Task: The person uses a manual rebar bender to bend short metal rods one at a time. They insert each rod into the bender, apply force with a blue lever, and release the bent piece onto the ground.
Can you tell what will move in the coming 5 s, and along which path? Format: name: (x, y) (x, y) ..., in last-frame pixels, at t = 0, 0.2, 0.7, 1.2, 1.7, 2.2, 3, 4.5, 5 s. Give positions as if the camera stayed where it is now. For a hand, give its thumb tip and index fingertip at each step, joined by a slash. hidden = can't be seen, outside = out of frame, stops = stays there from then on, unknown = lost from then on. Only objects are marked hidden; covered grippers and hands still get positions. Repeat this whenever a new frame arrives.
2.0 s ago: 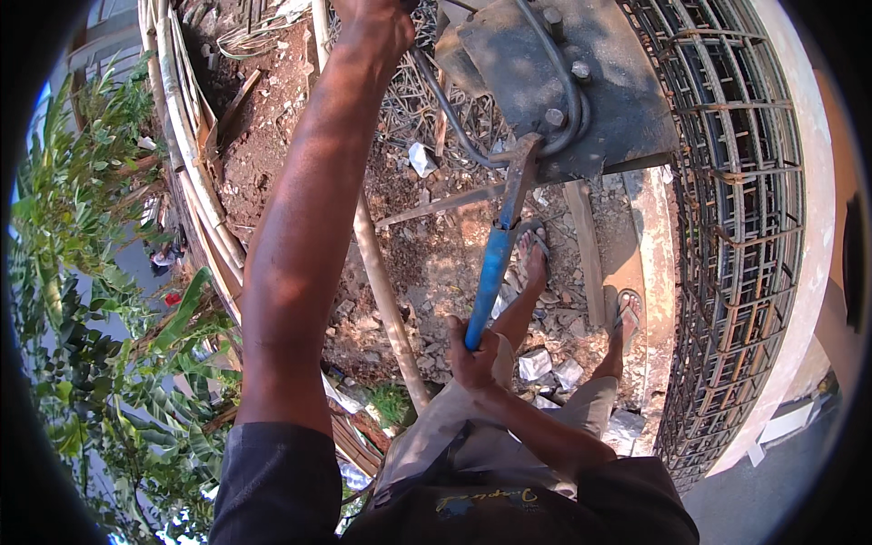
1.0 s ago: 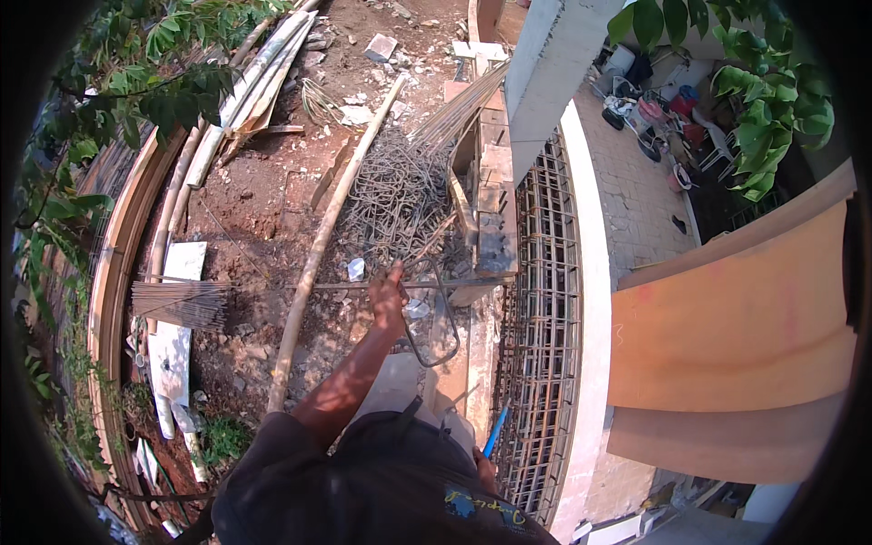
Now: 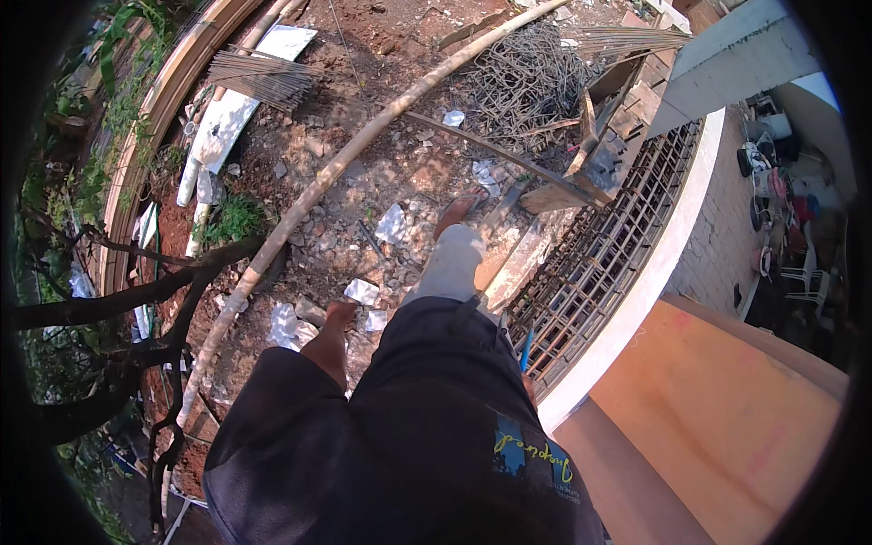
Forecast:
blue-handled bending lever: (527, 349) (560, 350) (534, 319) (514, 326) (551, 289) (570, 287) (553, 389) (559, 378) (558, 357)
steel rebar rod: hidden hidden hidden hidden hidden (641, 15) (632, 200) (626, 205) (610, 169)
left hand: (376, 304)/(375, 311) (440, 200)/(436, 207) (601, 23)/(599, 23) (600, 31)/(598, 34) (583, 32)/(582, 36) (598, 33)/(596, 42) (590, 249)/(583, 268) (589, 255)/(581, 267) (582, 232)/(572, 241)
right hand: (525, 373)/(521, 373) (532, 368)/(528, 367) (497, 341)/(497, 338) (474, 334)/(478, 338) (515, 306)/(513, 317) (544, 322)/(539, 330) (546, 387)/(542, 395) (544, 399)/(542, 406) (548, 389)/(547, 395)

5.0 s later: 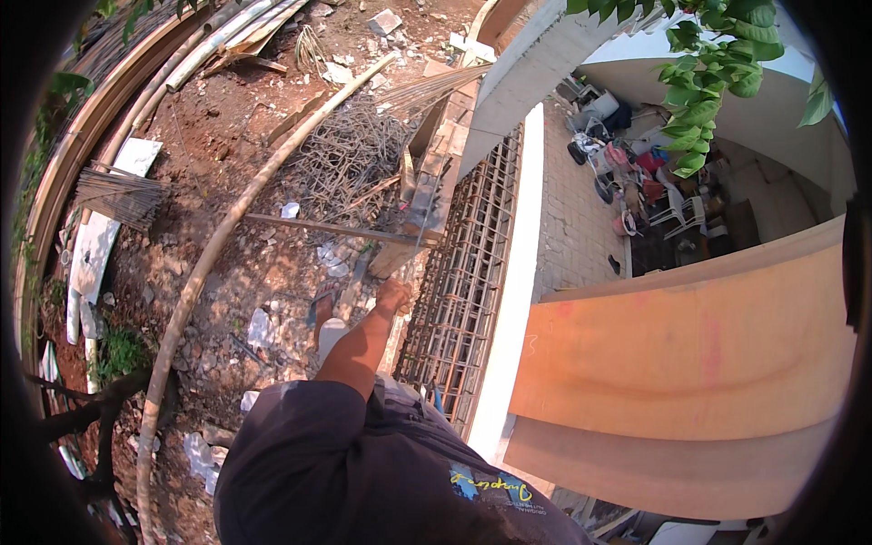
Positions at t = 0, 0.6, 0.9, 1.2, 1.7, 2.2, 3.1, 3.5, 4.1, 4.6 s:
blue-handled bending lever: (439, 402) (457, 382) (461, 333) (463, 295) (470, 276) (466, 279) (473, 281) (465, 292) (420, 289) (420, 283)
steel rebar rod: (425, 225) (431, 242) (432, 240) (432, 234) (433, 230) (434, 232) (433, 229) (433, 236) (433, 234) (429, 230)
left hand: (415, 288)/(408, 299) (420, 293)/(419, 307) (419, 298)/(418, 312) (414, 300)/(416, 314) (417, 300)/(419, 316) (416, 299)/(418, 314) (406, 299)/(407, 323) (399, 298)/(388, 322) (362, 253)/(340, 269) (359, 251)/(341, 263)
right hand: (445, 432)/(448, 439) (445, 421)/(445, 427) (466, 362)/(465, 382) (480, 321)/(485, 340) (497, 293)/(510, 302) (488, 297)/(499, 314) (486, 295)/(495, 310) (475, 307)/(484, 329) (418, 307)/(409, 334) (418, 310)/(412, 332)

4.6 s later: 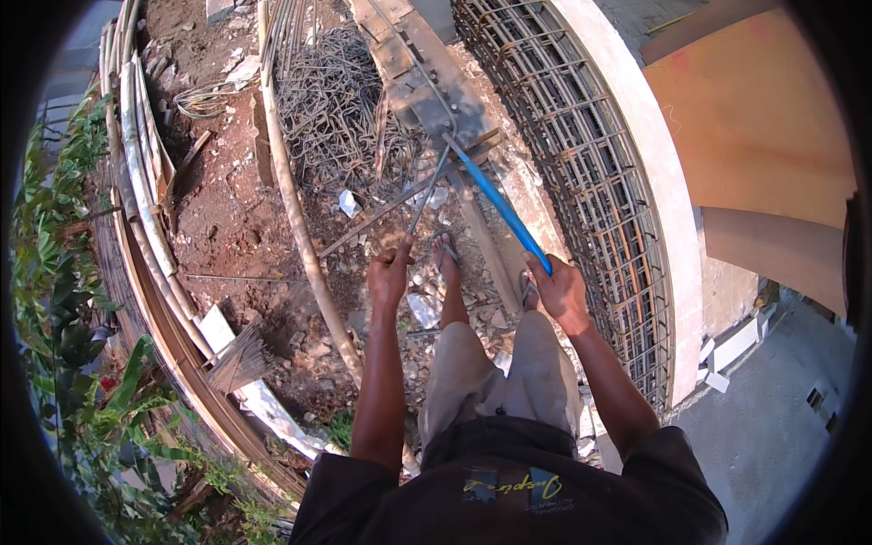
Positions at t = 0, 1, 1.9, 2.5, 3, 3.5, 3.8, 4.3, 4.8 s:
blue-handled bending lever: (505, 211) (495, 210) (431, 225) (490, 237) (652, 211) (580, 217) (552, 194) (529, 204) (526, 197)
steel rebar rod: (452, 125) (449, 126) (450, 127) (456, 119) (471, 158) (434, 126) (438, 101) (442, 103) (449, 100)
left hand: (411, 240)/(410, 262) (408, 238)/(406, 260) (349, 192)/(337, 204) (373, 202)/(352, 205) (306, 386)/(301, 391) (343, 228)/(329, 239) (350, 169)/(333, 185) (349, 146)/(331, 155) (368, 142)/(354, 155)
right hand: (531, 257)/(544, 277) (523, 264)/(536, 278) (417, 284)/(420, 302) (479, 304)/(486, 315) (620, 274)/(626, 237) (555, 253)/(551, 266) (527, 215)/(527, 233) (506, 224)/(504, 250) (504, 218)/(510, 232)

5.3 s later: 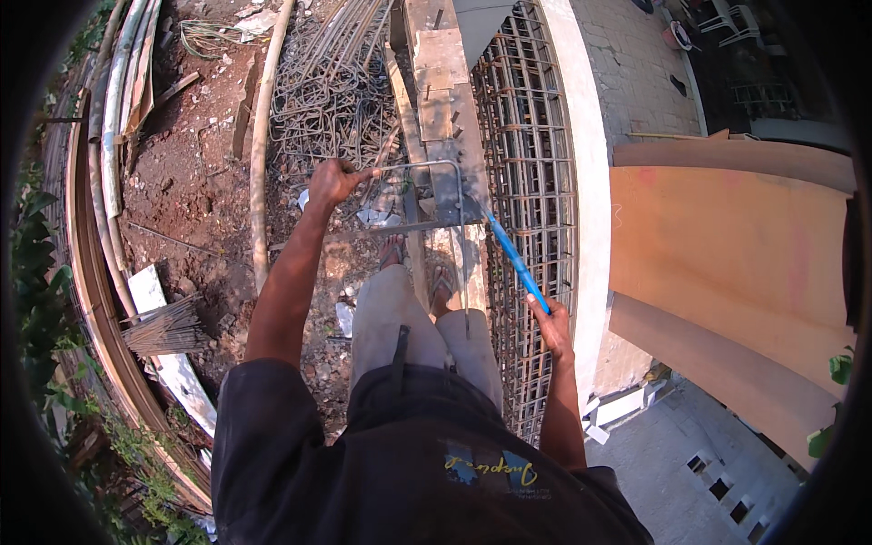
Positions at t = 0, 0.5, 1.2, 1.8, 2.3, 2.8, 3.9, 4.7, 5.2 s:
blue-handled bending lever: (519, 266) (519, 239) (521, 247) (517, 258) (476, 288) (470, 285) (458, 273) (458, 273) (450, 279)
left hand: (377, 176)/(349, 177) (372, 173)/(339, 170) (418, 237)/(402, 234) (446, 280)/(447, 312) (406, 262)/(392, 278) (400, 263)/(382, 283) (399, 264)/(386, 288) (398, 265)/(389, 287) (387, 264)/(380, 277)
right hand: (530, 298)/(534, 311) (552, 257)/(569, 269) (542, 264)/(556, 273) (531, 282)/(545, 294) (479, 317)/(483, 333) (480, 317)/(486, 334) (469, 321)/(471, 319) (471, 323)/(480, 310) (458, 337)/(460, 342)

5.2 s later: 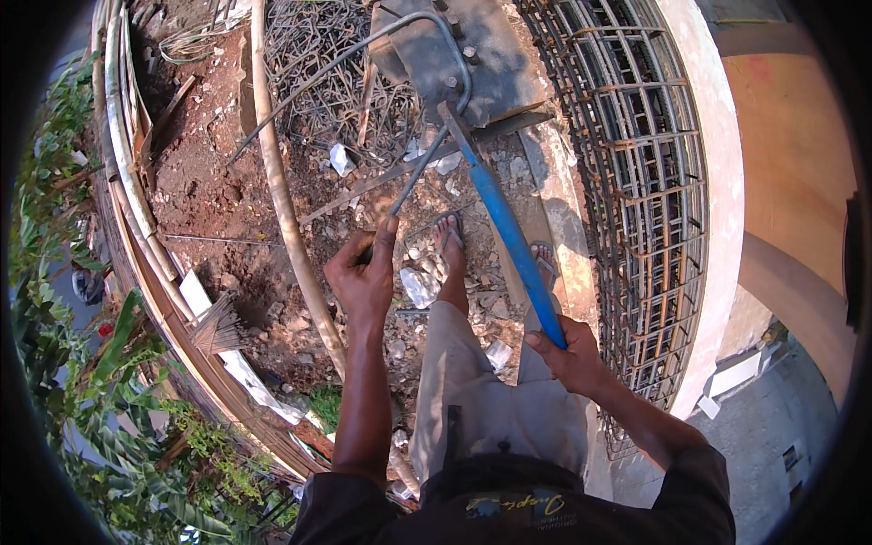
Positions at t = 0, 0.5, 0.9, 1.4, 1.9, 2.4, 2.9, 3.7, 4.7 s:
blue-handled bending lever: (510, 234) (459, 234) (472, 247) (471, 249) (498, 261) (482, 258) (571, 124) outside hidden
steel rebar rod: (444, 27) (455, 22) (456, 23) (477, 26) (449, 25) (393, 63) (247, 9) (380, 59) (425, 98)
left hand: (388, 224)/(387, 246) (354, 178)/(343, 183) (378, 150)/(333, 61) (344, 135)/(352, 63) (362, 164)/(337, 75) (324, 196)/(372, 126) (338, 211)/(351, 92) (291, 19)/(264, 72) (321, 138)/(313, 193)
right hand: (525, 339)/(532, 343) (419, 335)/(426, 346) (427, 337)/(431, 342) (396, 325)/(400, 342) (441, 351)/(456, 371) (468, 393)/(498, 421) (494, 253)/(505, 222) (611, 103)/(646, 134) outside/(616, 4)

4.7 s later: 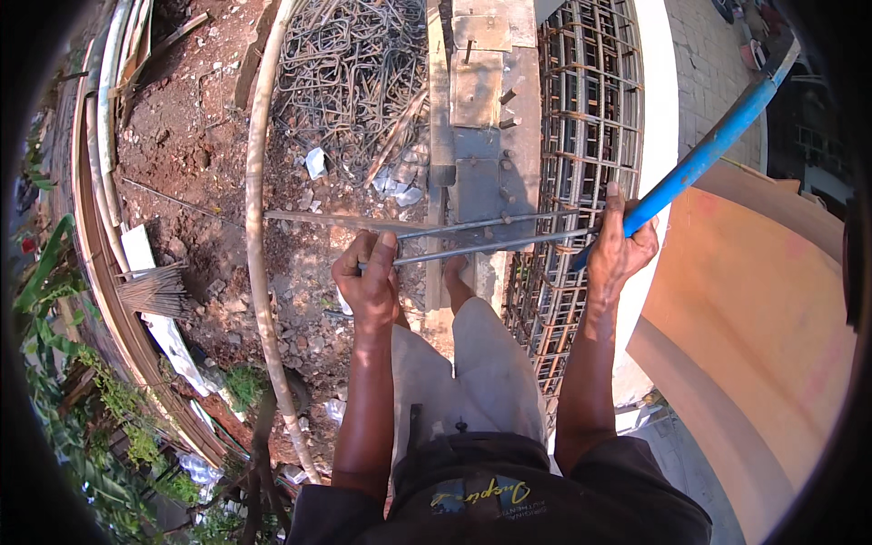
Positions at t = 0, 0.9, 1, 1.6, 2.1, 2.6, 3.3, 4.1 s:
blue-handled bending lever: (698, 161) (594, 222) (591, 233) (542, 244) (548, 288) (570, 277) (560, 281) (548, 281)
steel rebar rod: (470, 238) (449, 143) (448, 144) (469, 120) (471, 110) (466, 108) (461, 110) (468, 117)
left hand: (390, 233)/(373, 270) (445, 65)/(407, 78) (432, 64)/(401, 80) (455, 55)/(451, 69) (451, 52)/(449, 70) (447, 52)/(447, 71) (443, 48)/(442, 62) (455, 42)/(432, 63)
right hand: (611, 190)/(608, 221) (558, 275)/(560, 277) (547, 279)/(549, 283) (501, 275)/(506, 271) (573, 340)/(580, 341) (603, 308)/(617, 314) (587, 314)/(600, 318) (570, 323)/(587, 340)

